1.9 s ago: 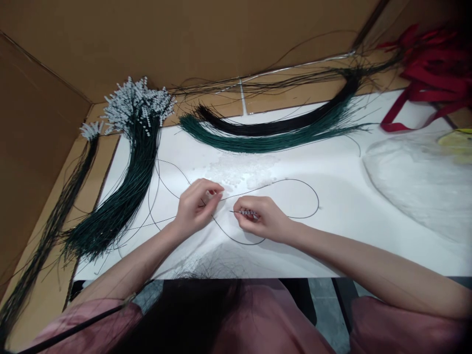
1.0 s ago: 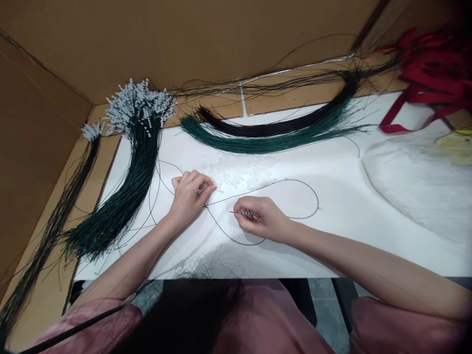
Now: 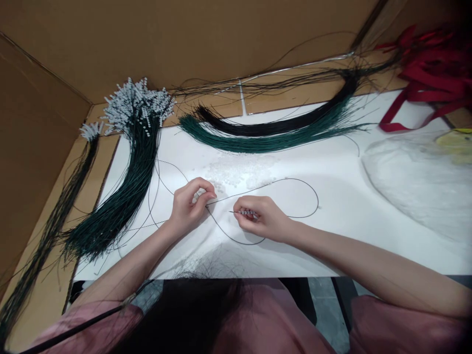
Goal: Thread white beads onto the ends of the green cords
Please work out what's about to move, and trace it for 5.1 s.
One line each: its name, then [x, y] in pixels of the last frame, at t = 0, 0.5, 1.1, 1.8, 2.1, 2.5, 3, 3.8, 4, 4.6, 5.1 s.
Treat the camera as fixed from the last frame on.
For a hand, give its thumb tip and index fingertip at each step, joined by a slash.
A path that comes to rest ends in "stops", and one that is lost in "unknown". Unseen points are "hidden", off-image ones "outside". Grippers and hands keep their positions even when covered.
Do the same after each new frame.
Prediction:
small white bead: [215, 195] [230, 210] stops
left hand: [213, 190]/[212, 196] [229, 211]/[226, 206] [232, 215]/[228, 205] stops

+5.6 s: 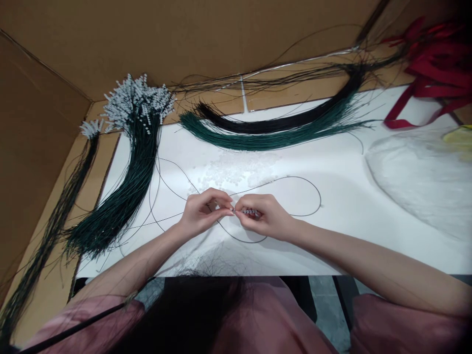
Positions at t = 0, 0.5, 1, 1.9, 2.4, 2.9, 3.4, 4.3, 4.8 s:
left hand: [234, 215]/[230, 203] [235, 216]/[230, 204] [234, 216]/[231, 203] [234, 214]/[232, 201] [233, 212]/[233, 199] [232, 212]/[232, 202] [232, 213]/[231, 205] [230, 214]/[226, 207] [218, 192]/[218, 186]
right hand: [241, 215]/[241, 221] [240, 215]/[239, 222] [240, 214]/[240, 222] [242, 215]/[239, 211] [241, 214]/[240, 211] [239, 215]/[239, 214] [237, 216]/[238, 214] [241, 217]/[242, 220] [242, 216]/[241, 217]

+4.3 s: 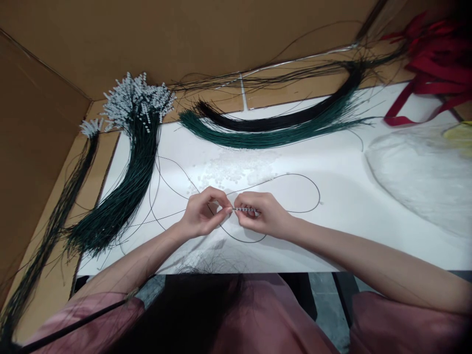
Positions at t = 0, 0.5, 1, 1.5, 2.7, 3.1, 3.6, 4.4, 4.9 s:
small white bead: hidden hidden hidden [224, 194] [231, 208] stops
left hand: [230, 212]/[226, 205] [218, 190]/[218, 184] [218, 185]/[216, 185] [222, 195]/[222, 194] [232, 212]/[228, 202] [232, 211]/[227, 200] [232, 211]/[230, 201] [233, 212]/[232, 202] [234, 211]/[232, 204]

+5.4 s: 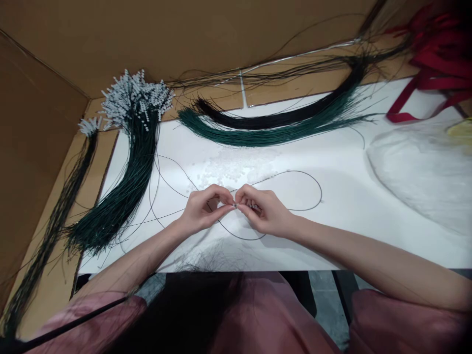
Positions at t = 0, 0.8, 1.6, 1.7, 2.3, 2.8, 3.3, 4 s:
left hand: [233, 210]/[231, 201] [231, 209]/[229, 201] [232, 211]/[229, 202] [231, 211]/[228, 202] [231, 210]/[224, 203] [230, 209]/[228, 205] [230, 211]/[227, 208] [228, 212]/[223, 208]

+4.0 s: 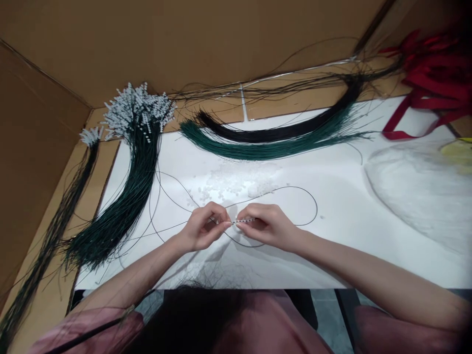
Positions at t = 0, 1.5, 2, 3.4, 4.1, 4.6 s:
thin dark green cord with white beads: [241, 220] [240, 220] [237, 214] [236, 218] [236, 216] [236, 209]
left hand: [229, 226]/[224, 222] [227, 225]/[219, 219] [220, 215]/[209, 207] [226, 221]/[218, 216] [222, 216]/[211, 211] [220, 211]/[209, 203]
right hand: [240, 227]/[240, 226] [249, 226]/[249, 229] [251, 221]/[252, 221] [243, 223]/[249, 228] [243, 225]/[250, 227] [243, 217]/[243, 210]

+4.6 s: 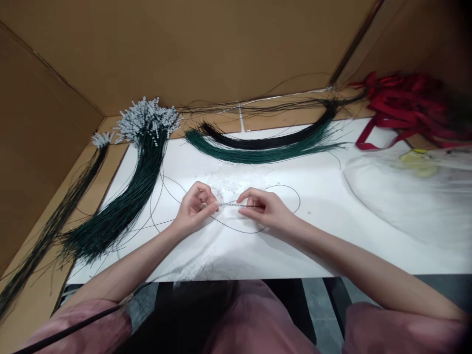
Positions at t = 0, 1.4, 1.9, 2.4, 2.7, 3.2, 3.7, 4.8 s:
thin dark green cord with white beads: [233, 205] [232, 214] [233, 217] [234, 218] [235, 215] [234, 213] [233, 212] [232, 207]
left hand: [219, 205]/[209, 198] [223, 216]/[218, 216] unknown
right hand: [239, 211]/[239, 206] [235, 218]/[242, 220] [234, 223]/[252, 224] [236, 223]/[256, 225] [237, 223]/[248, 221] [254, 216]/[245, 217] [250, 210]/[253, 214] [248, 204]/[249, 207]

